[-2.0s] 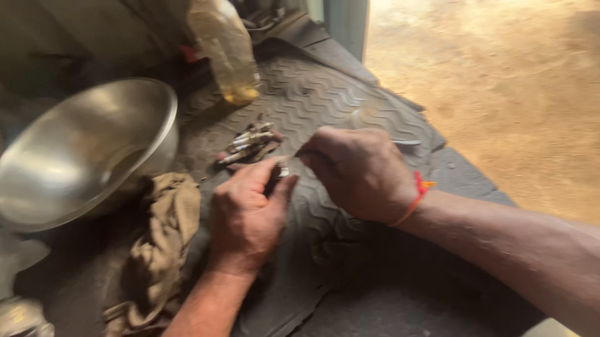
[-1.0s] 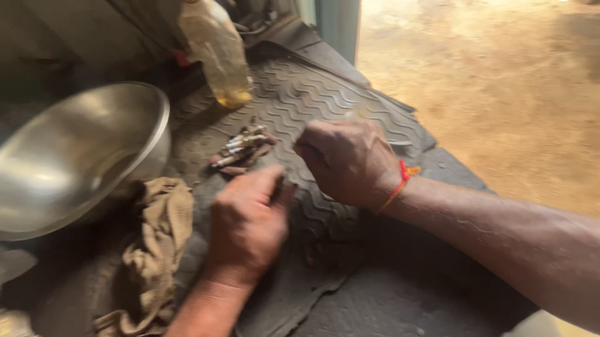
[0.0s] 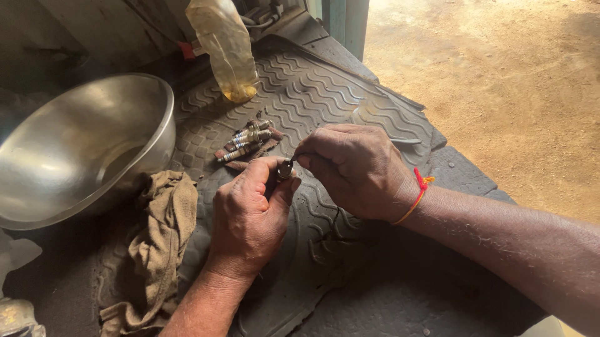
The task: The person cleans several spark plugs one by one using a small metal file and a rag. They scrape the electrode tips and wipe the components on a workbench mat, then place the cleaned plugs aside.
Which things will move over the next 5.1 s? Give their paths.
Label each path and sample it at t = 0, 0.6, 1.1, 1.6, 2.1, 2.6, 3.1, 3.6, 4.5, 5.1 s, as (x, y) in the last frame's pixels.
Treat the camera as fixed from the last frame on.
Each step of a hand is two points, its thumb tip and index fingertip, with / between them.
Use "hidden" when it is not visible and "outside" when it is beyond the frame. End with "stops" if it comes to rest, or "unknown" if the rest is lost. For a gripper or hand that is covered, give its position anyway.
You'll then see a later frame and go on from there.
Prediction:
small flat metal file: (296, 158) (297, 154) (300, 151) (303, 149) (302, 145) (301, 144) (294, 149) (297, 156) (296, 158) (293, 165)
left hand: (295, 177)/(285, 164) (289, 175)/(287, 157) (286, 176)/(289, 162) (277, 170)/(288, 161) (277, 169)/(293, 164) (261, 162)/(287, 164) (263, 163)/(289, 167) (271, 169)/(288, 173) (279, 171)/(283, 160) (288, 183)/(280, 173)
right hand: (302, 161)/(304, 155) (301, 158)/(298, 150) (303, 137)/(302, 134) (305, 157)/(304, 144) (302, 153)/(304, 143) (303, 151)/(305, 143) (305, 153)/(303, 144) (300, 163)/(303, 163) (299, 163)/(299, 164) (301, 164)/(304, 165)

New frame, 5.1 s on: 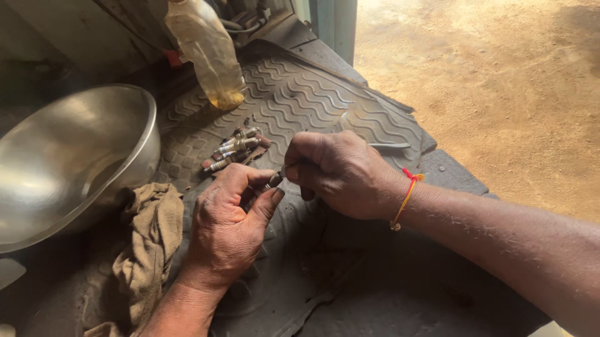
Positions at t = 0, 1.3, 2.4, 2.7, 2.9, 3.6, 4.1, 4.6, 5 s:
small flat metal file: (283, 172) (284, 157) hidden hidden hidden (277, 144) (289, 144) (282, 157) (284, 158)
left hand: (279, 191)/(270, 181) (283, 185)/(268, 162) (298, 191)/(270, 193) (296, 191)/(271, 191) (301, 193)/(273, 190) (289, 199)/(277, 181) (270, 189)/(278, 173) (245, 181)/(270, 164) (248, 181)/(273, 166)
right hand: (291, 171)/(295, 172) (296, 160)/(291, 152) (290, 176)/(297, 172) (288, 177)/(291, 171) (296, 181)/(287, 168) (288, 151)/(291, 145) (296, 154)/(294, 141) (289, 162)/(295, 154) (288, 163)/(297, 156)

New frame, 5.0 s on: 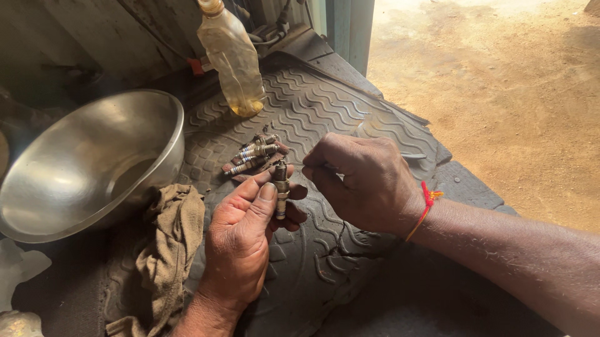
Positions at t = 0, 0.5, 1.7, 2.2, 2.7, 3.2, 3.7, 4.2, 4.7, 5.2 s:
spark plug: (281, 188) (288, 188) (285, 189) (268, 193) (271, 187) (280, 186) stops
small flat metal file: (303, 166) (302, 165) (309, 157) (303, 175) (301, 171) (298, 172) (296, 173) (296, 171) (295, 173) (293, 177)
left hand: (268, 186)/(291, 172) (285, 186)/(302, 175) (288, 201)/(288, 178) (285, 203)/(271, 184) (289, 193)/(278, 170) (297, 192)/(281, 170) (299, 190)/(284, 171) (299, 190)/(284, 171) (299, 190)/(282, 177) (300, 190)/(282, 178)
right hand: (307, 170)/(316, 164) (304, 171)/(313, 168) (313, 163)/(316, 153) (310, 183)/(310, 168) (312, 174)/(301, 163) (303, 169)/(306, 174) (301, 171)/(308, 176) (302, 167)/(305, 176) (301, 168)/(304, 178) (300, 177)/(305, 185)

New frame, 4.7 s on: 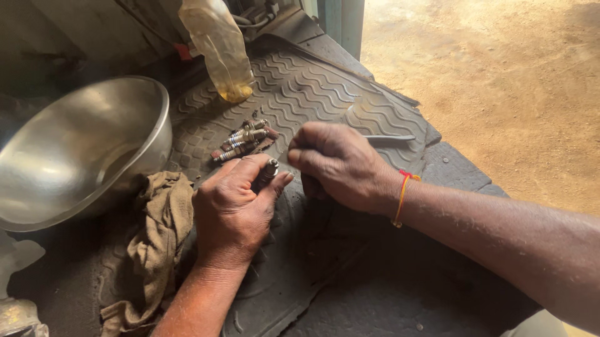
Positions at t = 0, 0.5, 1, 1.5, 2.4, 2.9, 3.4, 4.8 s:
right hand: (290, 153)/(294, 163) (290, 163)/(295, 171) (290, 163)/(295, 170) (290, 161)/(295, 169) (292, 160)/(296, 165) (292, 157)/(297, 161) (289, 166)/(285, 159) (292, 162)/(291, 155)

